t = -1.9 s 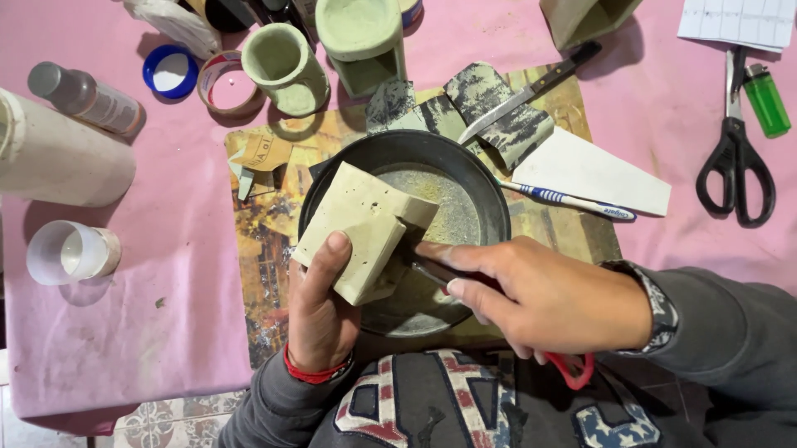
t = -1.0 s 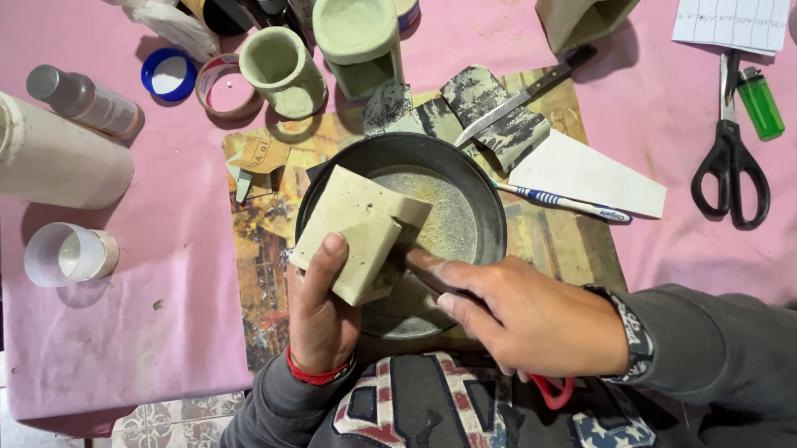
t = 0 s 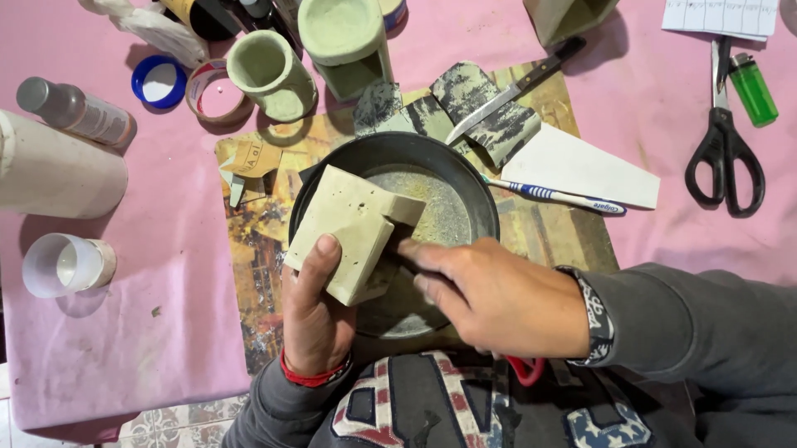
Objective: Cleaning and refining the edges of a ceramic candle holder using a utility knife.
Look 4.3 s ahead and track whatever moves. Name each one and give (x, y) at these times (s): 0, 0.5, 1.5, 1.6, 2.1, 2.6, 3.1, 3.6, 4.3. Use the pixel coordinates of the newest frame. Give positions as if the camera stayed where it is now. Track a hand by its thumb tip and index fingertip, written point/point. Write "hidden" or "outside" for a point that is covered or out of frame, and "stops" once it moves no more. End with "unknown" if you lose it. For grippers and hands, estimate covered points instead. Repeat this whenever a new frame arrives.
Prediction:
cream square ceramic candle holder: (352, 231) (355, 232) (345, 222) (352, 224) (341, 220) (350, 221) stops
red and black utility knife: (430, 276) (431, 265) (443, 264) (446, 257) (452, 273) (459, 273) (455, 246) (467, 261) (457, 248)
left hand: (328, 244)/(340, 210) (325, 240)/(341, 207) (309, 231)/(333, 203) (316, 233)/(342, 206) (311, 230)/(330, 199) (322, 231)/(339, 204) stops
right hand: (420, 285)/(397, 251) (422, 277)/(403, 250) (465, 298)/(421, 236) (461, 281)/(415, 218) (456, 303)/(433, 233) (461, 321)/(414, 270) (465, 284)/(404, 236) (474, 299)/(422, 251) (464, 282)/(413, 244)

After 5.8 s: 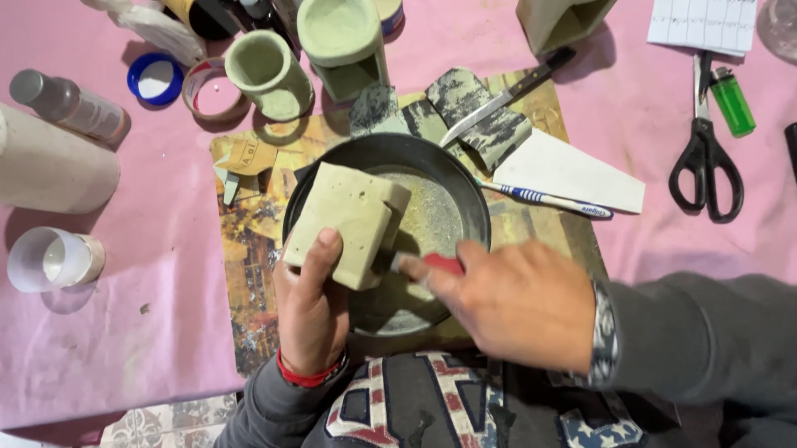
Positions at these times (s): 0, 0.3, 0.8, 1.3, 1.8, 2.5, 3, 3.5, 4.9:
cream square ceramic candle holder: (347, 224) (350, 220) (349, 219) (354, 222) (352, 219) (356, 222) (349, 216) (340, 226) (349, 248)
red and black utility knife: (441, 264) (436, 238) (435, 238) (449, 241) (445, 249) (443, 224) (443, 222) (483, 241) (446, 200)
left hand: (321, 232)/(338, 207) (327, 230)/(342, 205) (323, 229)/(345, 207) (327, 231)/(347, 207) (326, 227)/(345, 202) (334, 232)/(350, 208) (327, 233)/(343, 205) (287, 227)/(330, 200) (372, 292)/(307, 160)
right hand: (457, 298)/(407, 258) (443, 272)/(403, 239) (443, 271)/(400, 235) (459, 270)/(414, 231) (453, 282)/(407, 240) (454, 261)/(411, 215) (444, 259)/(410, 211) (494, 266)/(473, 234) (421, 265)/(387, 176)

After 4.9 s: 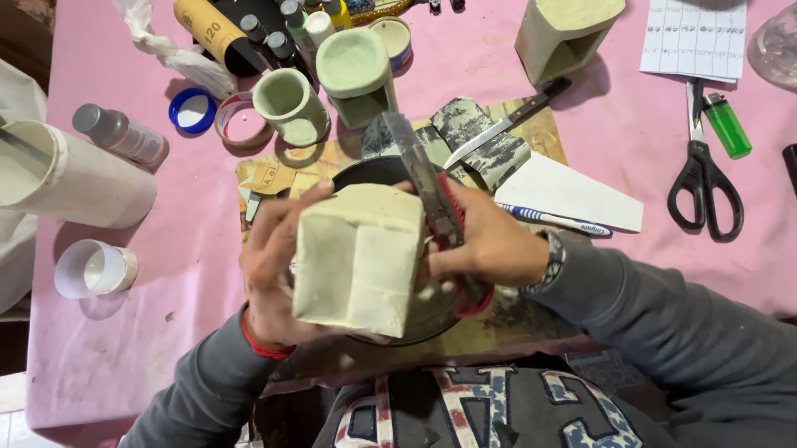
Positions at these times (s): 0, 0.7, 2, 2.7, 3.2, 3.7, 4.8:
cream square ceramic candle holder: (359, 259) (334, 240) (364, 262) stops
red and black utility knife: (446, 218) (537, 316) (423, 287) (418, 292) (415, 281) (420, 281) (417, 288)
left hand: (378, 297)/(324, 182) (282, 270)/(347, 200) (370, 327)/(358, 222) (370, 318)/(356, 217) (372, 312)/(356, 216) (374, 316)/(360, 216) (369, 310)/(355, 211)
right hand: (423, 275)/(394, 197) (516, 264)/(486, 279) (436, 293)/(447, 307) (424, 299)/(444, 315) (425, 285)/(436, 300) (426, 292)/(446, 304) (429, 305)/(445, 315)

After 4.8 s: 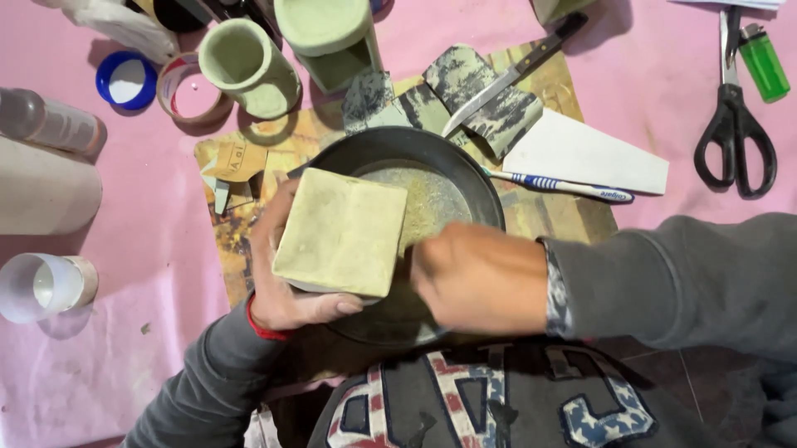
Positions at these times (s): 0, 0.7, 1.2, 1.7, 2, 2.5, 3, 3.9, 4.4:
cream square ceramic candle holder: (340, 234) (337, 227) (338, 230) (329, 226) (330, 227) (329, 223) (328, 223) (376, 243) (296, 223)
red and black utility knife: (407, 264) (403, 255) (403, 261) (402, 241) (403, 237) (398, 270) (399, 245) (446, 225) (482, 224)
left hand: (350, 300)/(328, 177) (352, 302)/(328, 183) (349, 302)/(328, 183) (342, 303)/(325, 181) (338, 297)/(326, 186) (343, 291)/(321, 176) (343, 288)/(322, 177) (379, 285)/(350, 184) (209, 222)/(287, 160)
right hand: (422, 285)/(441, 293) (406, 274)/(436, 288) (399, 276)/(416, 280) (415, 246)/(439, 263) (424, 247)/(447, 266) (402, 279)/(429, 290) (407, 249)/(433, 262) (493, 246)/(477, 222) (491, 249)/(487, 209)

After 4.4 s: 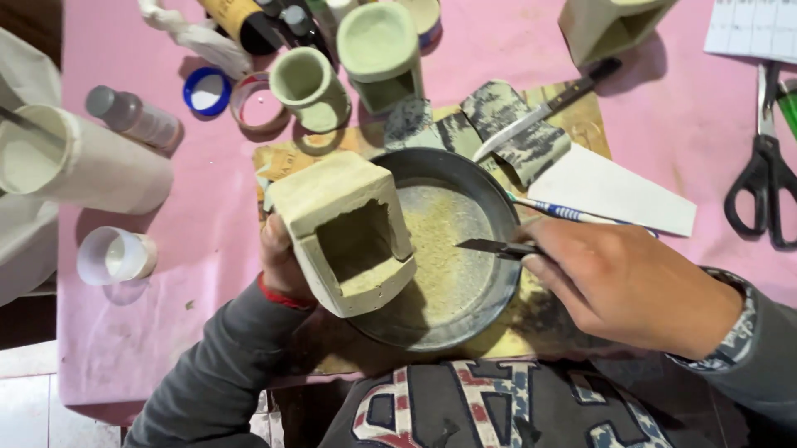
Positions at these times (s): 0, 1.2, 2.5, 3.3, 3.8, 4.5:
cream square ceramic candle holder: (344, 233) (382, 245) (376, 230) (381, 240) stops
red and black utility knife: (517, 250) (542, 268) (535, 346) (469, 314) (457, 300) (448, 298)
left hand: (273, 223)/(341, 177) (313, 204)/(383, 182) (302, 219)/(393, 170) (323, 245)/(401, 184) (318, 247)/(392, 184) (322, 250)/(389, 187)
right hand: (524, 275)/(523, 237) (537, 275)/(534, 264) (545, 385)/(507, 295) (515, 396)/(483, 318) (513, 385)/(478, 306) (500, 390)/(458, 304)

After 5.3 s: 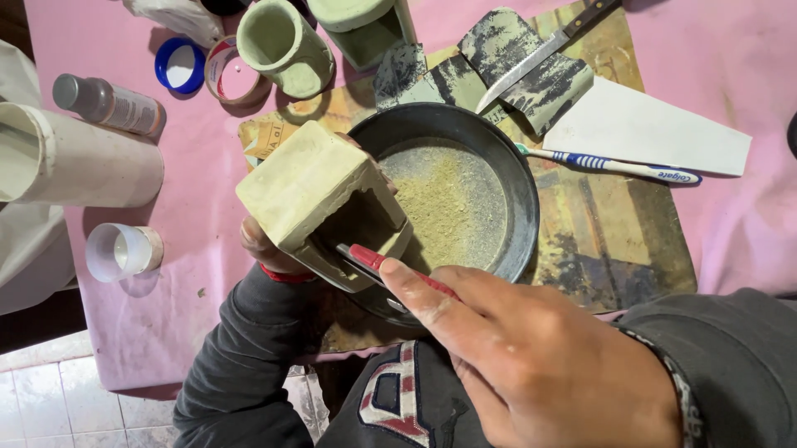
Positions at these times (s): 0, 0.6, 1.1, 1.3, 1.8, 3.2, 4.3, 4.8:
cream square ceramic candle holder: (324, 205) (328, 207) (327, 208) (325, 205) (328, 208) (311, 217) (306, 219) (336, 215)
red and black utility knife: (377, 266) (382, 267) (385, 261) (395, 266) (383, 267) (422, 308) (466, 286) (446, 220)
left hand: (245, 225)/(337, 143) (258, 231)/(354, 145) (266, 209)/(348, 136) (287, 220)/(344, 165) (266, 227)/(352, 140) (241, 270)/(335, 158) (254, 258)/(310, 161) (284, 226)/(350, 156)
right hand: (449, 356)/(389, 265) (447, 364)/(397, 276) (455, 365)/(401, 270) (463, 364)/(413, 271) (451, 365)/(401, 279) (456, 378)/(389, 284) (519, 338)/(467, 260) (520, 276)/(463, 219)

